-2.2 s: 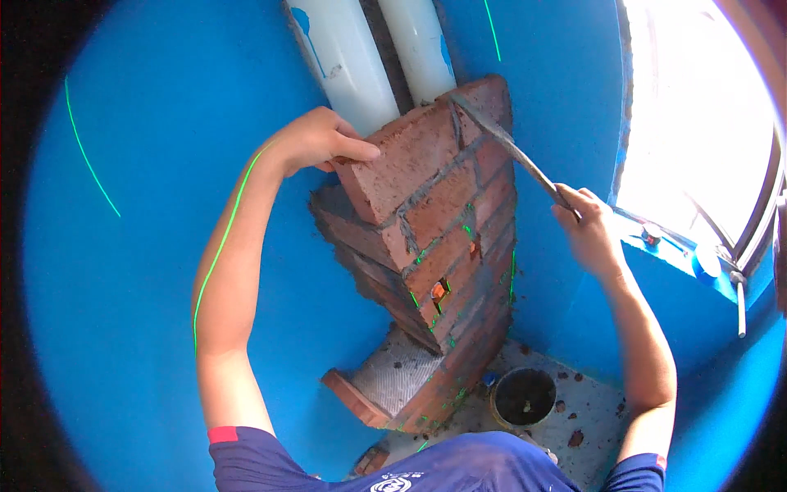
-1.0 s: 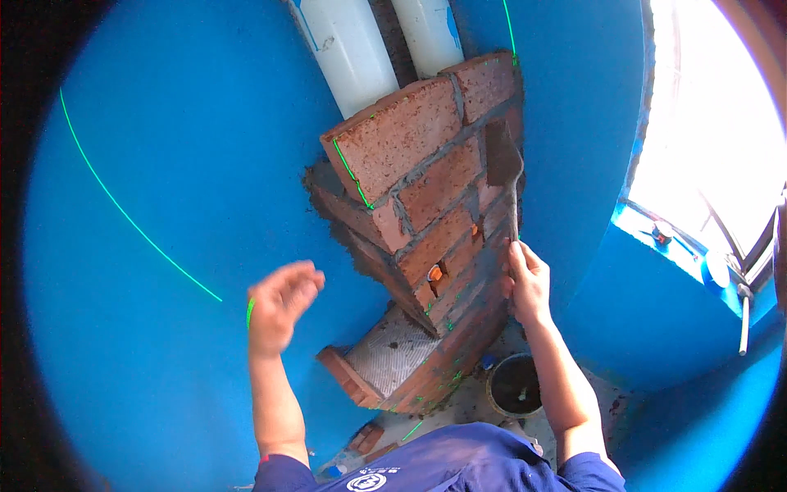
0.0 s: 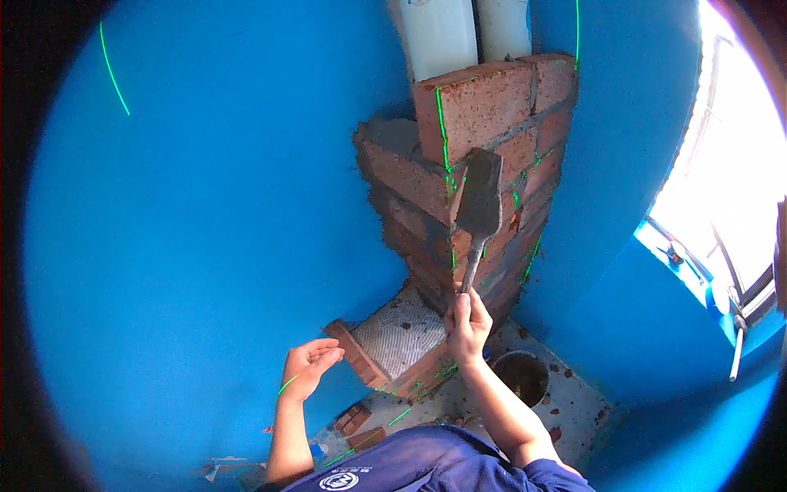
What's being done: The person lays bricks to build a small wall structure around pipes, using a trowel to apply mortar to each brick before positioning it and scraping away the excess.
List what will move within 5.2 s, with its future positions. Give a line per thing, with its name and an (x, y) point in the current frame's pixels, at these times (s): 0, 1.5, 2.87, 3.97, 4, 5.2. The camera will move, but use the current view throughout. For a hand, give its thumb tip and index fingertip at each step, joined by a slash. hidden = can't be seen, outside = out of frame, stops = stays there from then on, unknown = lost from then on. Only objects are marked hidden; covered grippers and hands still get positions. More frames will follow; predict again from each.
metal brick trowel: (478, 231) (480, 228) (477, 232) (473, 263) (476, 269) (506, 160)
left hand: (337, 352)/(337, 343) (454, 113)/(431, 78) (454, 105)/(423, 68) (399, 391)/(395, 385) (399, 392)/(396, 386) (396, 399)/(391, 393)
right hand: (462, 296)/(456, 284) (470, 305)/(456, 296) (460, 300)/(450, 289) (477, 326)/(471, 318) (478, 332)/(471, 324) (474, 231)/(488, 213)

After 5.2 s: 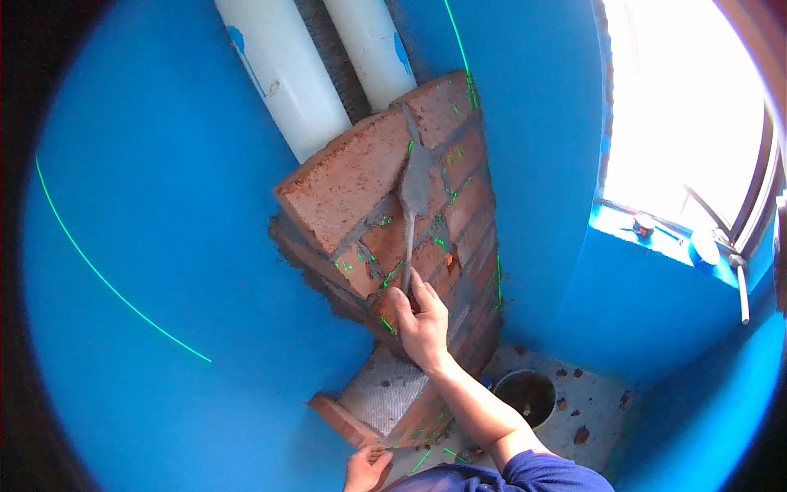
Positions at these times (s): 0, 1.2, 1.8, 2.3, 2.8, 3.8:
metal brick trowel: (411, 212) (401, 206) (493, 391) (575, 430) (543, 422) outside
red clay brick: (393, 489) (393, 489) (393, 489) (393, 489) (393, 489) (406, 481)
left hand: (389, 454)/(384, 449) (387, 459)/(384, 453) (404, 453)/(408, 453) outside outside outside
right hand: (395, 293)/(408, 269) (362, 282)/(370, 263) (502, 429)/(505, 429) (579, 454)/(582, 463) (557, 438)/(567, 442) outside

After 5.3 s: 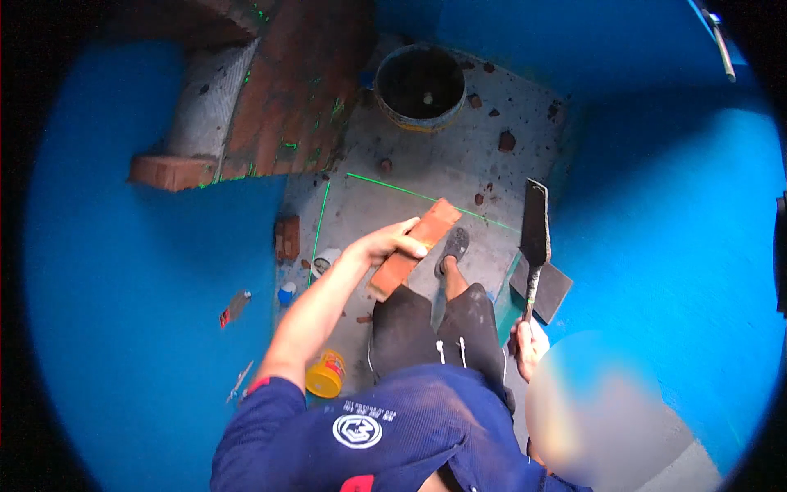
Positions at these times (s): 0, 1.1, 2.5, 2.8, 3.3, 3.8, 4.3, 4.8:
metal brick trowel: (535, 256) (538, 251) (566, 207) (580, 174) hidden hidden hidden (607, 186)
red clay brick: (414, 250) (501, 278) hidden hidden hidden hidden hidden hidden
left hand: (422, 254)/(437, 227) (497, 261)/(502, 247) unknown
right hand: (519, 322)/(515, 334) (548, 313)/(548, 323) (559, 253)/(550, 263) (578, 243)/(563, 253) unknown

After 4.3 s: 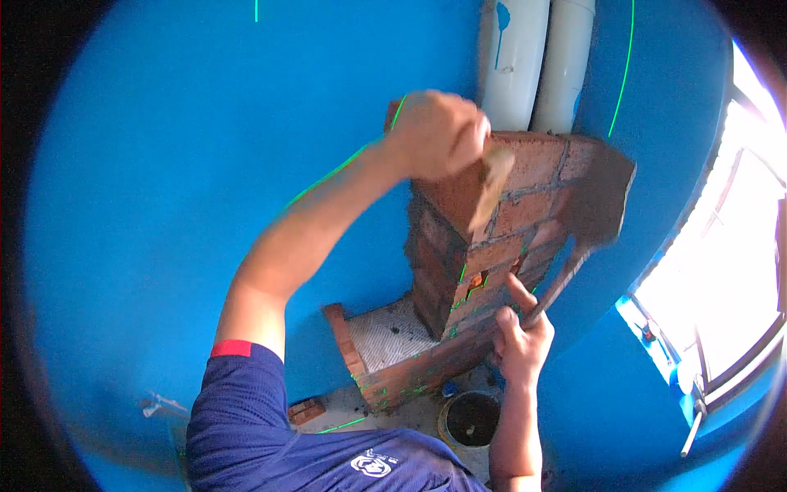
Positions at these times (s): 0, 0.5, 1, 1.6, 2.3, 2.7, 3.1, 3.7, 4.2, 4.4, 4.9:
metal brick trowel: (585, 240) (524, 474) outside (501, 490) (503, 472) (533, 413) outside outside outside outside outside
red clay brick: (457, 175) (458, 100) (457, 101) (459, 105) (453, 135) (458, 364) (516, 482) outside outside outside outside
left hand: (484, 131)/(480, 134) (476, 55)/(470, 68) (473, 54)/(469, 69) (473, 57)/(469, 74) (416, 84)/(440, 87) (449, 334)/(468, 347) (495, 434)/(510, 415) outside outside outside outside
right hand: (499, 307)/(513, 283) (484, 480)/(476, 482) outside outside (460, 483)/(452, 486) (447, 453)/(480, 432) outside outside outside outside outside

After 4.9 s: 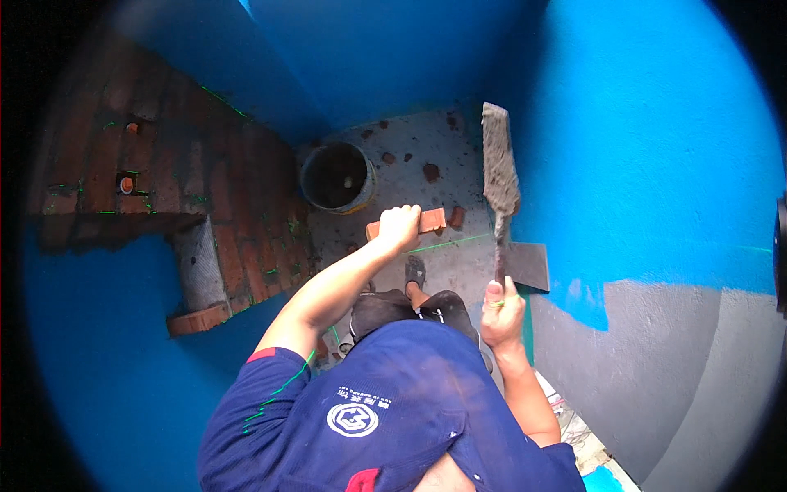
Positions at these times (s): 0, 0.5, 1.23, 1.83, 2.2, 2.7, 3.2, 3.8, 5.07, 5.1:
metal brick trowel: (503, 207) (504, 219) (478, 236) (496, 239) (498, 236) (491, 243) (498, 254) (485, 196) hidden hidden
red clay brick: (408, 224) (408, 221) (412, 253) (399, 251) (402, 264) (412, 258) (409, 270) (386, 237) (356, 301) (357, 299)
left hand: (414, 232)/(414, 218) (410, 225)/(406, 203) (424, 235)/(425, 228) (417, 237)/(414, 225) (393, 218)/(423, 226) (396, 222)/(432, 222) (391, 234)/(422, 236) (361, 256)/(396, 231) (346, 305)/(357, 306) (347, 301)/(359, 303)
right hand: (490, 281)/(491, 292) (501, 288)/(500, 300) (501, 296)/(504, 307) (511, 297)/(513, 310) (505, 297)/(499, 315) (505, 303)/(505, 315) (517, 314)/(520, 326) (489, 261)/(491, 278) (362, 180)/(365, 179) (361, 181)/(364, 179)

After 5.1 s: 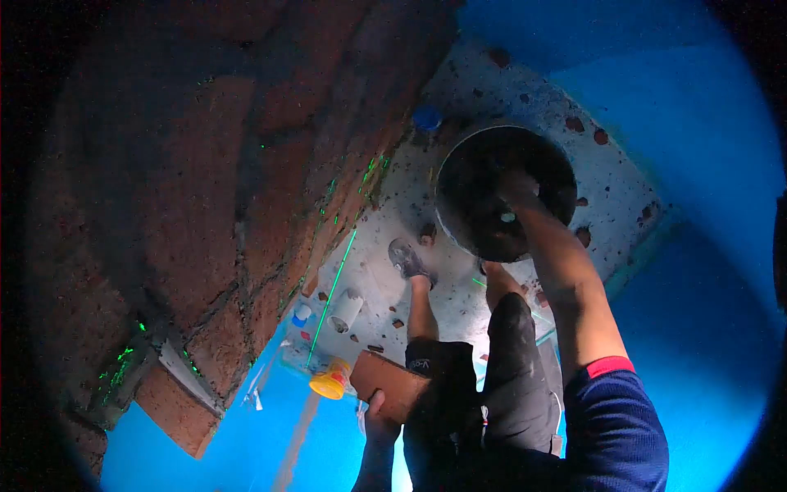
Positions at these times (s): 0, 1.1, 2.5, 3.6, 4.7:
metal brick trowel: hidden (541, 362) outside (527, 355) hidden
red clay brick: (389, 384) (427, 349) (424, 480) (389, 402) (392, 394)
left hand: (377, 392)/(387, 378) (375, 357)/(432, 361) (397, 477)/(422, 476) (363, 397)/(380, 410) (363, 408)/(391, 396)
right hand: (504, 186)/(507, 182) (523, 434)/(527, 419) outside (577, 435)/(586, 414) (537, 185)/(540, 184)

